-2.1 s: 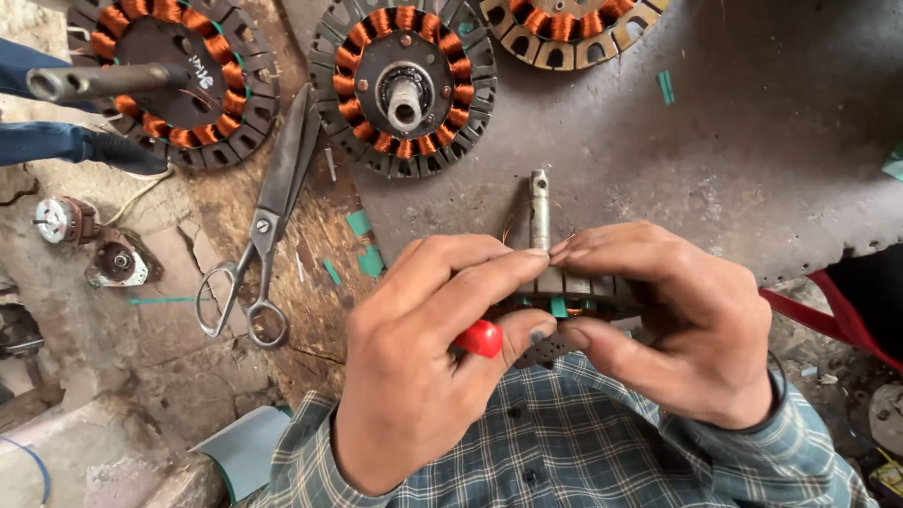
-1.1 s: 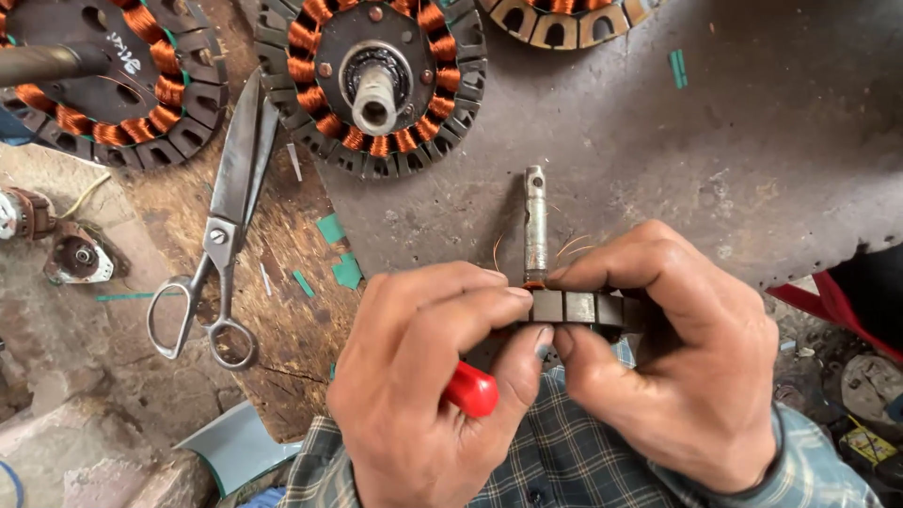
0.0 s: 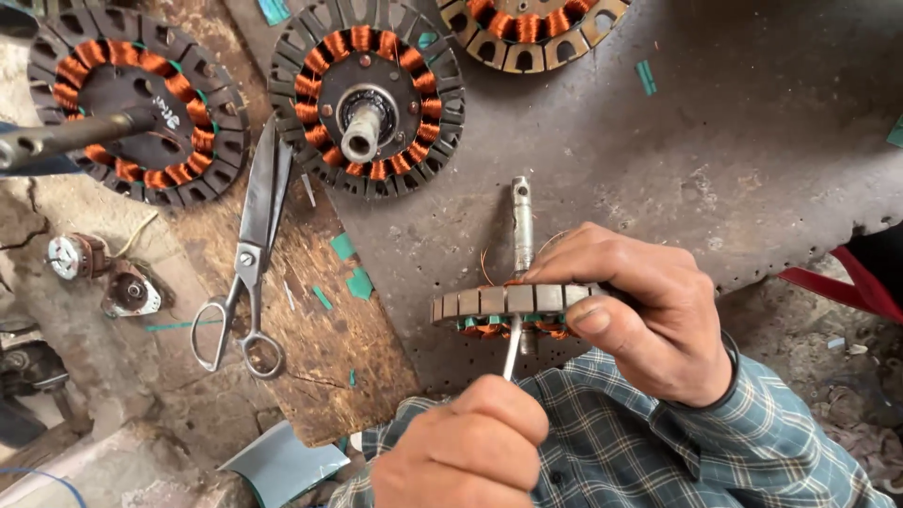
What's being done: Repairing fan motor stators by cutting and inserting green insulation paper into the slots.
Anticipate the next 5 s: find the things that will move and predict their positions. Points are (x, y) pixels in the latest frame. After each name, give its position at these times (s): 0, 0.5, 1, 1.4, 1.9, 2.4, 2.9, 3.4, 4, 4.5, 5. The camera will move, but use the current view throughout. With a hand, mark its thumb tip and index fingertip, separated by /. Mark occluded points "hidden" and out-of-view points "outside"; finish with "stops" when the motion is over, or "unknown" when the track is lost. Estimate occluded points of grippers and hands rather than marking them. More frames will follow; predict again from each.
copper-wound fan stator with steel shaft: (522, 301) (516, 297) (524, 292) (507, 302) (502, 308) (500, 309) (492, 315) (508, 300) (502, 307) (504, 300) (496, 313)
red-handled screwdriver: (509, 364) (528, 352) (515, 353) (515, 365) (515, 350) (491, 383) (498, 352) (503, 396) (515, 350) (494, 376) (512, 349)
left hand: outside/(516, 501) (565, 499)/(537, 464) outside/(509, 485) outside/(518, 502) outside/(519, 497) outside outside/(522, 497) outside outside/(540, 502) outside outside
right hand: (580, 308)/(539, 281) (569, 302)/(534, 277) (573, 313)/(546, 273) (581, 299)/(544, 269) (570, 325)/(530, 285) (594, 316)/(556, 265) (560, 314)/(523, 281) (631, 318)/(582, 262) (561, 308)/(534, 275) (579, 305)/(547, 261) (555, 315)/(529, 280)

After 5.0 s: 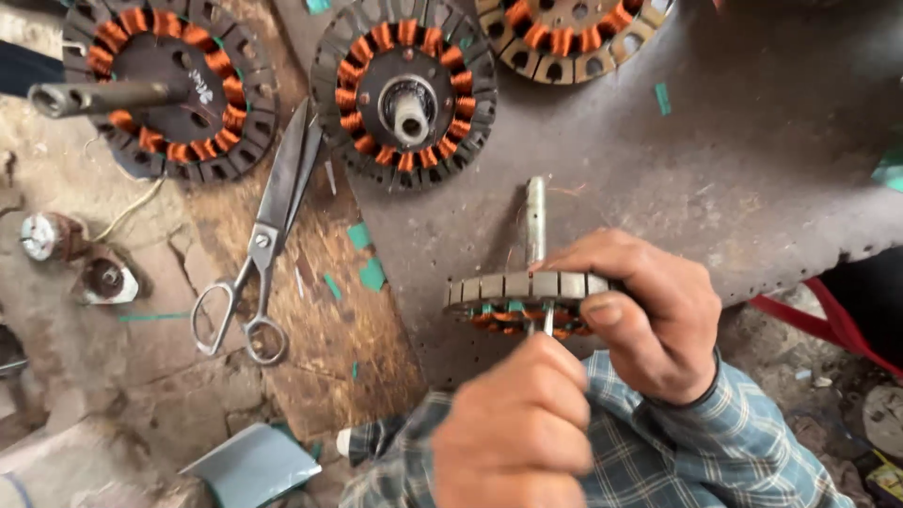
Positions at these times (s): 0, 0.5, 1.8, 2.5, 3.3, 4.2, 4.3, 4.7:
copper-wound fan stator with steel shaft: (532, 291) (546, 278) (547, 281) (556, 290) (539, 292) (550, 287) (551, 281) (557, 285)
red-handled screwdriver: (547, 326) (564, 351) (559, 342) (553, 371) (565, 329) (576, 323) (579, 313) (561, 358)
left hand: outside/(569, 481) outside outside/(547, 488) outside outside/(589, 480) outside/(587, 465) outside/(591, 462) outside
right hand: (599, 292)/(563, 263) (659, 295)/(605, 248) (599, 299)/(567, 253) (671, 319)/(618, 263) (595, 288)/(566, 267) (607, 284)/(575, 260) (609, 277)/(579, 255) (640, 288)/(597, 250)

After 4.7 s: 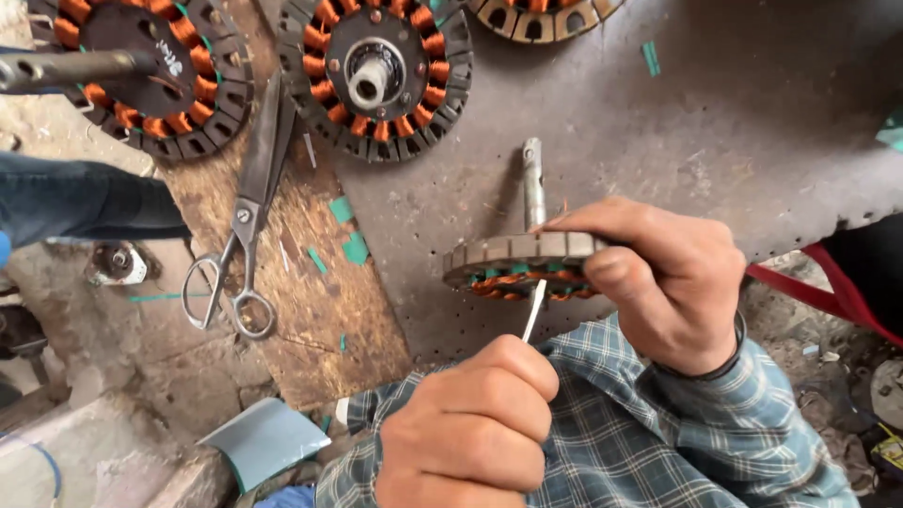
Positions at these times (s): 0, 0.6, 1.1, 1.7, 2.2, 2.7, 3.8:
copper-wound fan stator with steel shaft: (532, 257) (527, 262) (529, 261) (538, 249) (528, 250) (536, 254) (546, 231)
red-handled screwdriver: (531, 325) (553, 297) (525, 333) (550, 279) (543, 293) (547, 309) (579, 265)
left hand: outside/(513, 484) outside/(571, 451) outside/(510, 493) outside/(563, 446) (561, 504)/(544, 445) outside/(534, 479) (619, 476)/(596, 413)
right hand: (610, 254)/(573, 221) (587, 253)/(555, 232) (592, 265)/(558, 230) (594, 264)/(562, 226) (616, 259)/(571, 219) (623, 276)/(585, 220) (621, 214)/(579, 205)

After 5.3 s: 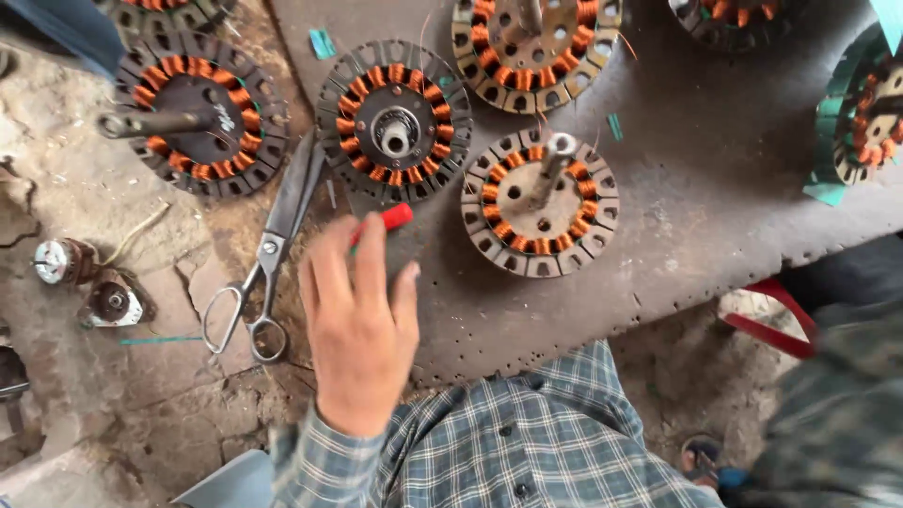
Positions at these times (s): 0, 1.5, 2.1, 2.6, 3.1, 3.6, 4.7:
red-handled screwdriver: (378, 224) (359, 235) stops
large metal scissors: (269, 248) (269, 248) (269, 248) (269, 248) (269, 248) (269, 248) (548, 382)
green printed insulation paper sheet: hidden (557, 239) (622, 235) (652, 242) (673, 198) (709, 188) (726, 181)
left hand: (417, 276)/(382, 226) (480, 396)/(482, 358) (505, 387)/(489, 344) (502, 359)/(476, 338) (539, 363)/(554, 339) (337, 325)/(322, 311) (578, 466)/(522, 365)
right hand: (642, 358)/(643, 327) (690, 340)/(703, 303) (668, 301)/(673, 253) (726, 317)/(730, 272) (672, 505)/(645, 468) (642, 308)/(630, 266) (627, 288)/(639, 253)

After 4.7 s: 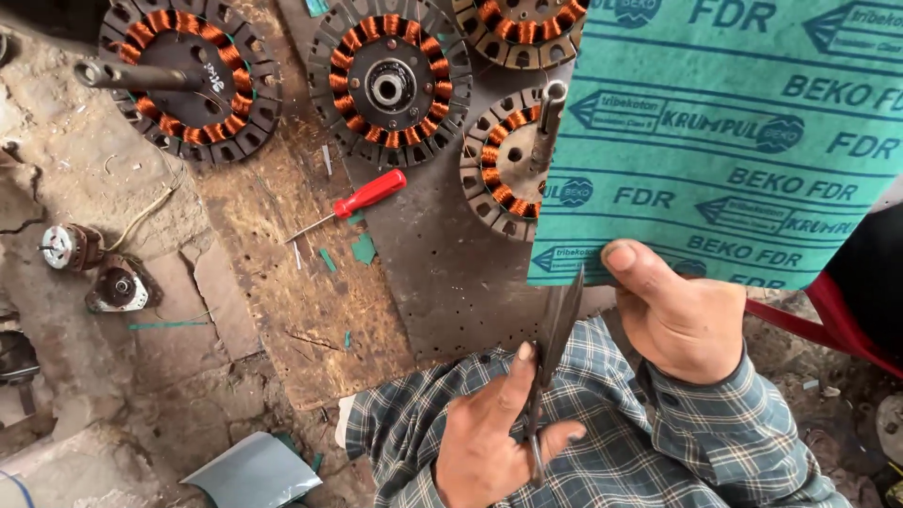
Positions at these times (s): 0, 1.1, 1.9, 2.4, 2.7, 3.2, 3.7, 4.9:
large metal scissors: (547, 360) (534, 348) (530, 346) (528, 342) (517, 343) (527, 331) (535, 326) (548, 289)
green printed insulation paper sheet: (720, 141) (702, 158) (688, 164) (682, 171) (669, 174) (680, 173) (678, 169) (688, 180)
left hand: (580, 444)/(519, 342) (544, 413)/(517, 344) (550, 414)/(515, 342) (539, 404)/(510, 339) (545, 399)/(510, 330) (547, 391)/(519, 327) (549, 385)/(531, 332) (572, 357)/(552, 300)
right hand: (623, 257)/(635, 222) (610, 263)/(633, 208) (596, 281)/(605, 243) (582, 297)/(587, 272) (575, 305)/(586, 262) (583, 314)/(583, 296) (577, 328)/(571, 314) (581, 349)/(574, 327)

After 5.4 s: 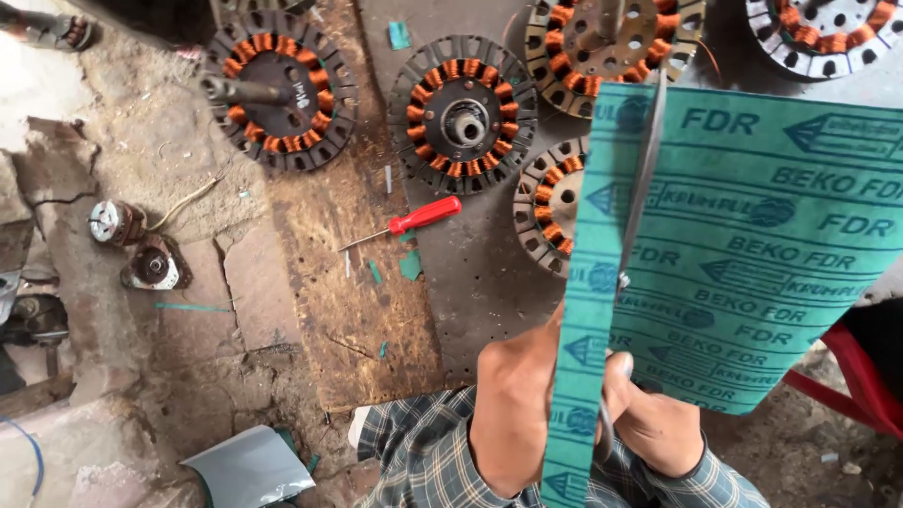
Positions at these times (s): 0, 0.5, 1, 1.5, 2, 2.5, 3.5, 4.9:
large metal scissors: (622, 281) (556, 278) (564, 349) (587, 380) (583, 377) (582, 383) (588, 359) (584, 384)
green printed insulation paper sheet: (741, 233) (809, 206) (737, 177) (749, 188) (738, 191) (740, 198) (701, 207) (723, 273)
long green insulation paper strip: (583, 303) (481, 193) stops
left hand: (615, 355)/(597, 278) (598, 360)/(542, 237) (595, 443)/(546, 345) (595, 444)/(572, 359) (578, 429)/(569, 358) (579, 428)/(565, 359) (588, 411)/(574, 347) (556, 429)/(556, 378)
right hand: (606, 366)/(602, 351) (664, 329)/(673, 282) (663, 307)/(670, 267) (664, 288)/(683, 241) (655, 293)/(672, 250) (649, 303)/(662, 272) (601, 337)/(601, 310) (759, 332)/(808, 297)

